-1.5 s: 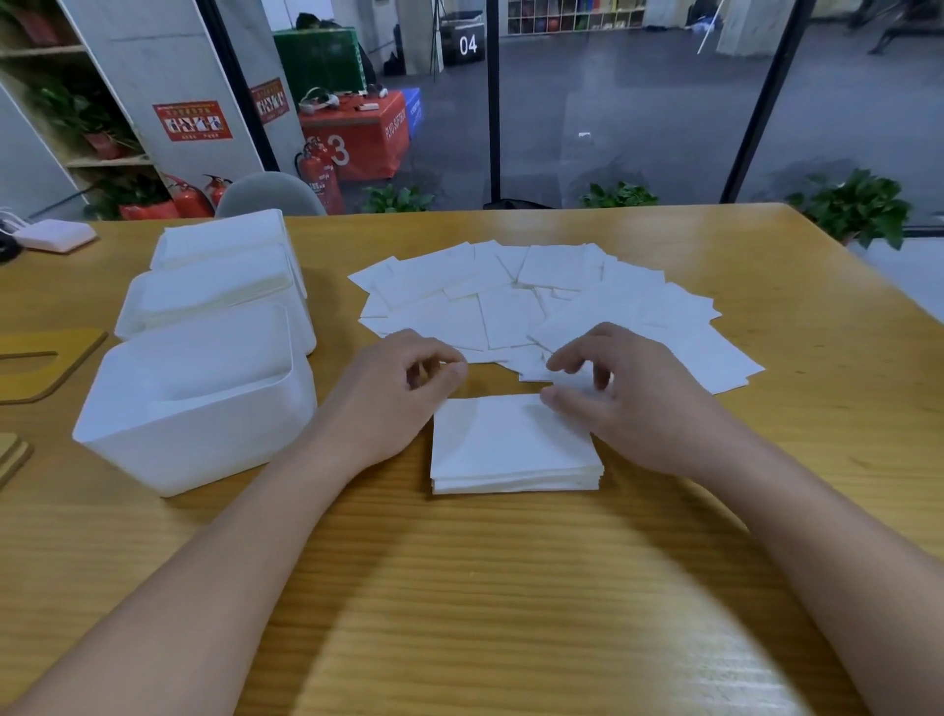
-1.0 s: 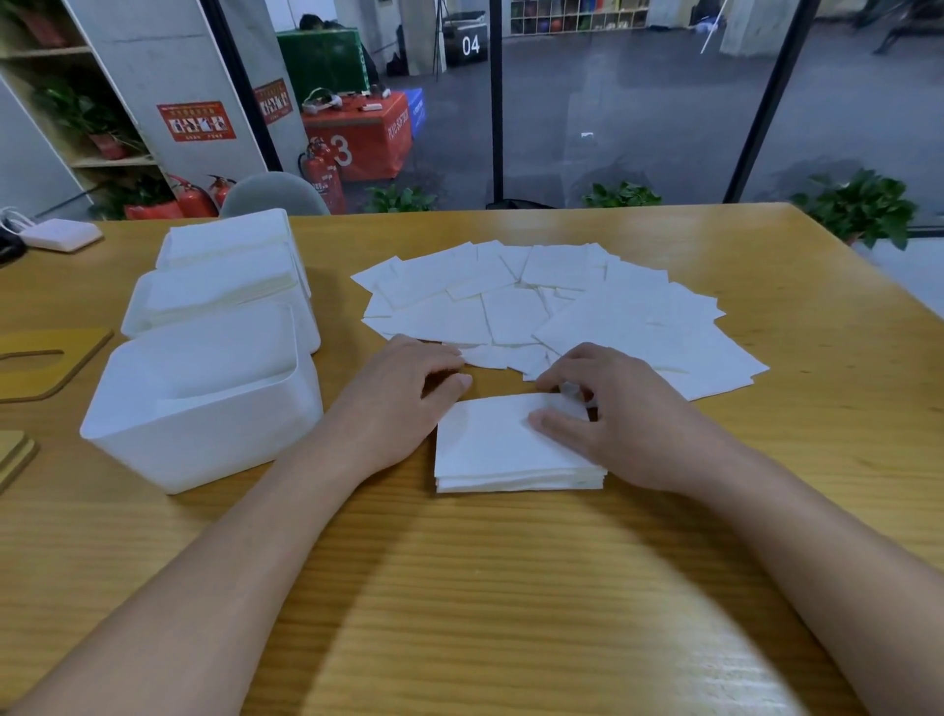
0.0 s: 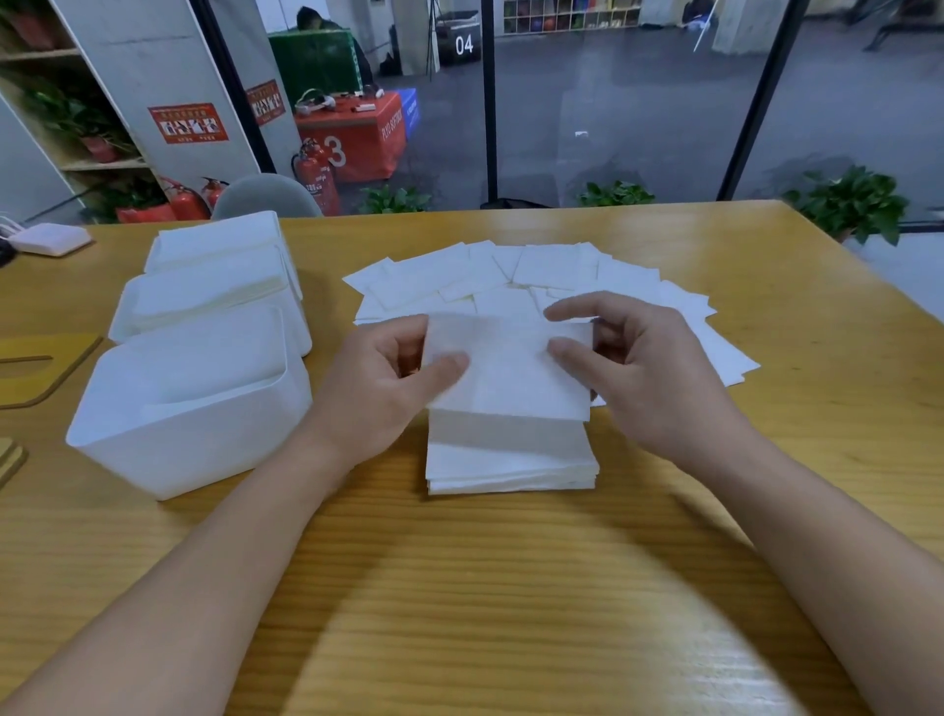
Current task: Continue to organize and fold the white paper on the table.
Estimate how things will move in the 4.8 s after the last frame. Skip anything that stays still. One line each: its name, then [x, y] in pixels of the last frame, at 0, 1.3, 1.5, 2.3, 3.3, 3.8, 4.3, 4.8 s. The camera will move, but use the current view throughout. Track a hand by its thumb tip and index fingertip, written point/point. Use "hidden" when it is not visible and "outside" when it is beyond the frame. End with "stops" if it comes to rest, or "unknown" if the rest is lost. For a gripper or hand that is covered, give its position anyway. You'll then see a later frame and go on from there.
stack of white paper napkins: [510, 453] [511, 455] [498, 415] [473, 447] [476, 466] [477, 473] [422, 511] [225, 555]
left hand: [464, 354]/[474, 338] [493, 460]/[483, 384] [473, 410]/[453, 360] [441, 438]/[411, 367] [455, 442]/[422, 354] [450, 456]/[434, 380] [386, 463]/[341, 386] [199, 540]/[136, 502]
right hand: [558, 339]/[550, 329] [524, 460]/[555, 440] [509, 419]/[531, 379] [492, 432]/[506, 383] [482, 436]/[499, 398] [476, 453]/[508, 405] [483, 471]/[486, 448] [371, 490]/[387, 490]

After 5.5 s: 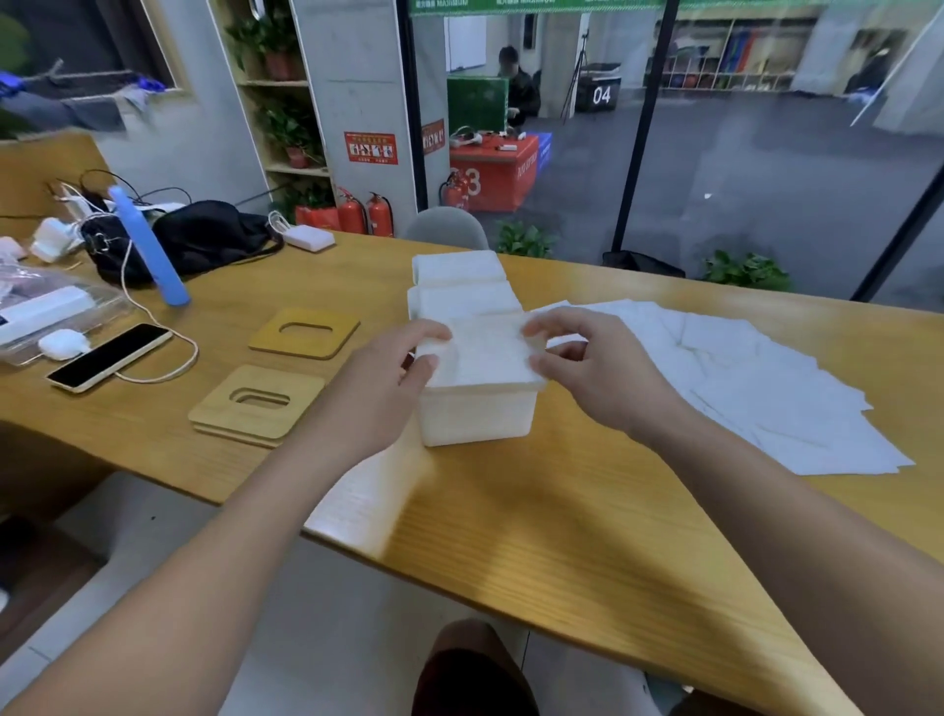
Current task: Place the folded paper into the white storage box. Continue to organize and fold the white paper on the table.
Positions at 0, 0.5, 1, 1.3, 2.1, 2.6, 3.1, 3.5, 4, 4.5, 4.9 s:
stack of white paper napkins: [481, 351] [479, 359] [484, 379] [479, 379] [480, 382] [478, 381] [446, 380] stops
left hand: [433, 356]/[454, 342] [446, 360]/[455, 357] [449, 367]/[458, 379] [434, 363]/[450, 370] [452, 367]/[436, 369] [452, 384]/[437, 380] [609, 374]/[618, 385] [700, 437]/[699, 406] [700, 403]/[701, 409] [687, 406]/[691, 401] [689, 405]/[692, 400]
right hand: [537, 358]/[527, 337] [505, 357]/[503, 348] [500, 364]/[501, 359] [499, 367]/[492, 357] [502, 385]/[496, 362] [511, 384]/[501, 362] [607, 399]/[609, 385] [732, 463]/[748, 417] [732, 435]/[728, 431] [708, 436]/[702, 417] [700, 434]/[710, 397]

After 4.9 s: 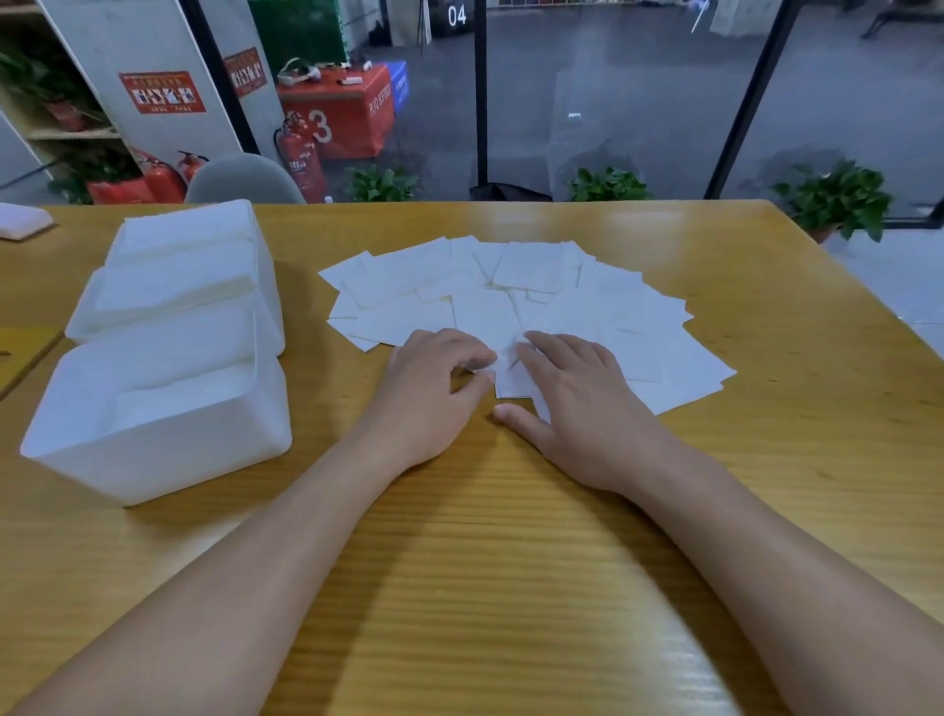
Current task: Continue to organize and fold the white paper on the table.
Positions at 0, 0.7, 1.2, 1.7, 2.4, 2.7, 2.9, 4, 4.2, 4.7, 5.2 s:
white paper napkin: [484, 328] [489, 392] [503, 465] [496, 470] [496, 470] [496, 470] [496, 470] [496, 470] [496, 470] hidden hidden
white paper napkin: hidden hidden [493, 322] [493, 322] [488, 323] [487, 324] [483, 322] [502, 408] [497, 449] [499, 463] [486, 468]
left hand: [490, 365]/[497, 356] [475, 359]/[492, 363] [483, 424]/[473, 435] [471, 372]/[475, 364] [475, 370]/[488, 354] [474, 366]/[466, 382] [468, 367]/[473, 365] [477, 361]/[485, 359] [471, 391]/[479, 382] [464, 411]/[465, 393] [470, 398]/[490, 386]
right hand: [500, 403]/[520, 347] [516, 374]/[518, 305] [528, 423]/[535, 431] [516, 412]/[517, 371] [509, 418]/[511, 374] [510, 418]/[512, 375] [512, 420]/[513, 378] [548, 361]/[543, 348] [543, 405]/[542, 396] [538, 425]/[542, 425] [522, 435]/[518, 432]

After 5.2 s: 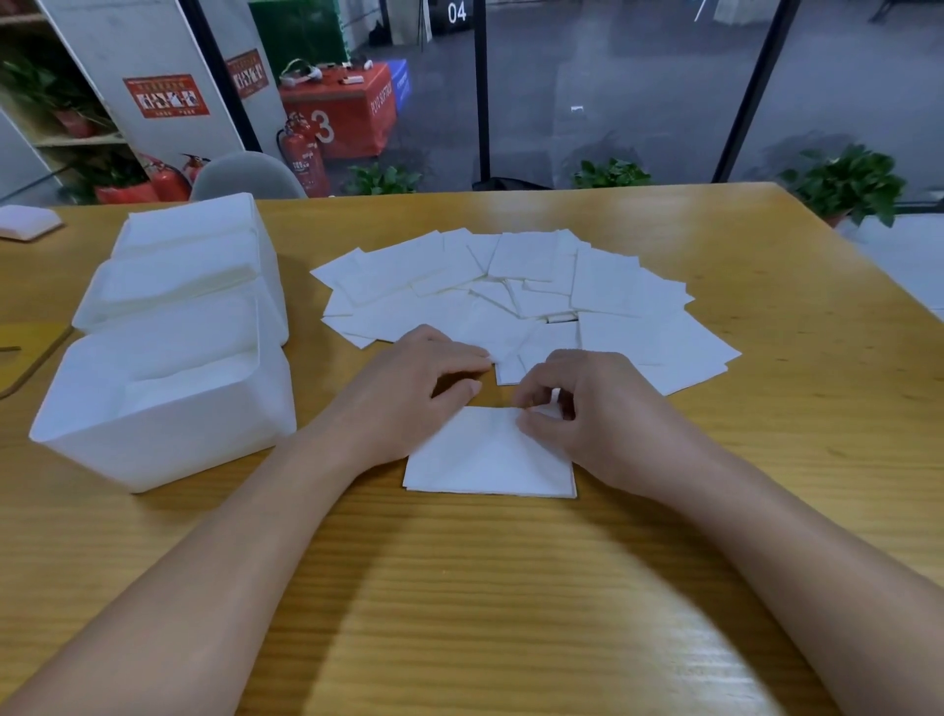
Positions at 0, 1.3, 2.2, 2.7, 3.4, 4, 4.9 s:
white paper napkin: [481, 332] [510, 431] [493, 453] [495, 472] [501, 485] [501, 485] hidden
white paper napkin: hidden hidden [548, 366] [548, 372] [515, 387] [501, 429] [502, 467]
left hand: [473, 382]/[494, 370] [490, 406]/[511, 292] [469, 420]/[473, 384] [477, 442]/[491, 423] [485, 358]/[500, 319] [458, 383]/[488, 362] [488, 429]/[483, 404]
right hand: [526, 417]/[522, 414] [527, 342]/[535, 311] [553, 401]/[551, 398] [558, 390]/[561, 396] [516, 387]/[511, 359] [550, 388]/[547, 379] [528, 413]/[509, 389]

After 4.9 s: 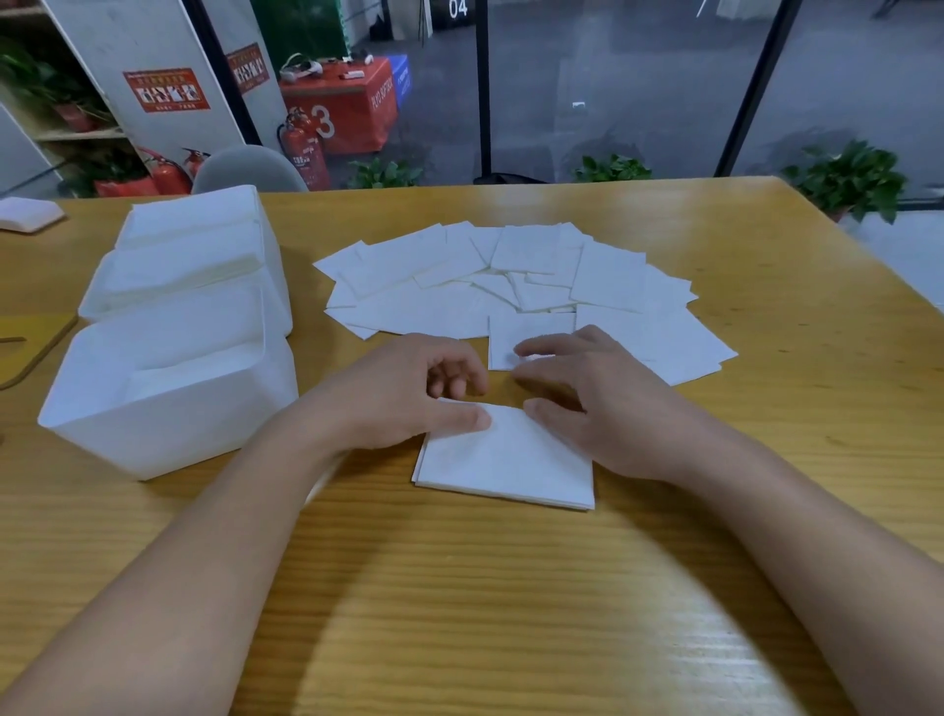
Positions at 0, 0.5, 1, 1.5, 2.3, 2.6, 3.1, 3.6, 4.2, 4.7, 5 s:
white paper napkin: [525, 337] [512, 338] [523, 348] [502, 362] [527, 350] [517, 364] [513, 349] [512, 444] [509, 448] [519, 452] [519, 452]
white paper napkin: hidden hidden hidden hidden hidden hidden hidden hidden [585, 366] [546, 357] [524, 377]
left hand: [491, 417]/[487, 393] [464, 344]/[475, 342] [485, 372]/[492, 374] [457, 309]/[468, 317] [473, 352]/[486, 314] [492, 339]/[484, 312] [470, 320]/[472, 317] [472, 391]/[487, 369] [489, 414]/[474, 399] [497, 324]/[525, 313] [487, 345]/[496, 317]
right hand: [531, 402]/[513, 379] [524, 394]/[510, 373] [520, 403]/[505, 388] [518, 395]/[507, 348] [546, 340]/[548, 289] [544, 357]/[536, 342] [554, 330]/[555, 339] [548, 392]/[557, 393] [584, 374]/[589, 380] [535, 354]/[538, 367] [542, 354]/[525, 338]

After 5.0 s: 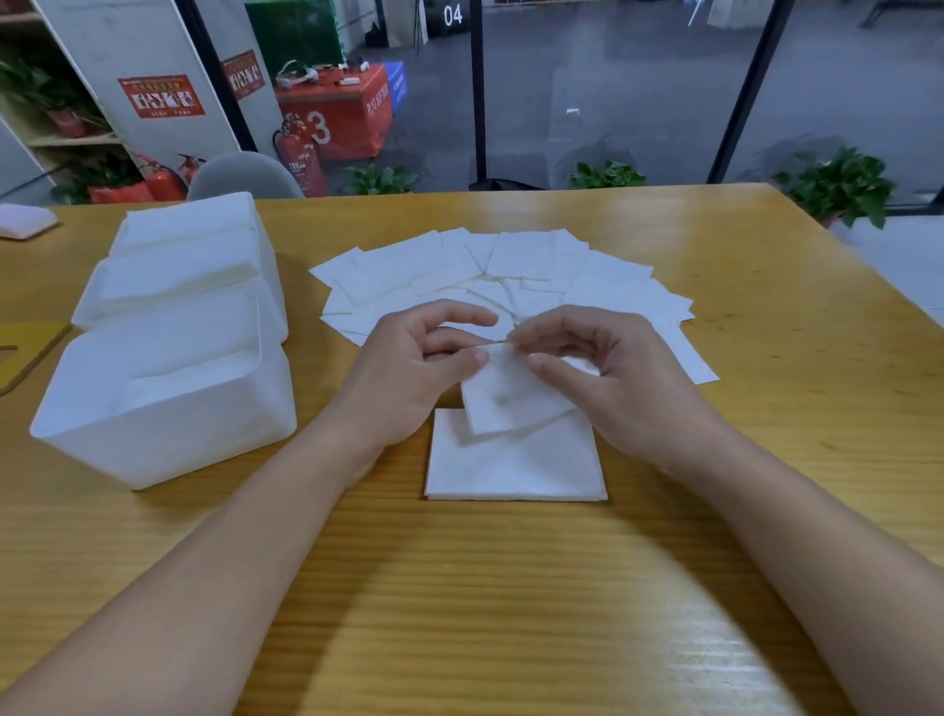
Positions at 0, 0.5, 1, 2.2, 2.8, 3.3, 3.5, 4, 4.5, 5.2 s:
white paper napkin: [519, 387] [519, 377] [521, 451] [530, 468] [530, 468] [530, 468] [530, 468] hidden hidden hidden
white paper napkin: hidden hidden hidden [572, 363] [513, 365] [521, 407] [528, 427] [517, 446] stops
white paper napkin: hidden hidden hidden hidden hidden hidden [594, 364] [596, 369] [580, 359] [500, 351]
left hand: [483, 352]/[492, 324] [454, 332]/[466, 315] [467, 396]/[478, 379] [493, 347]/[507, 318] [474, 338]/[486, 321] [468, 359]/[475, 352] [474, 389]/[484, 363] [477, 396]/[480, 380] [494, 386]/[500, 371] [488, 338]/[462, 309]
right hand: [538, 360]/[521, 345] [551, 341]/[545, 322] [546, 425]/[547, 396] [551, 330]/[557, 349] [539, 353]/[533, 301] [571, 369]/[568, 368] [572, 389]/[575, 388] [573, 380]/[588, 373] [572, 361]/[583, 375] [544, 340]/[548, 287]

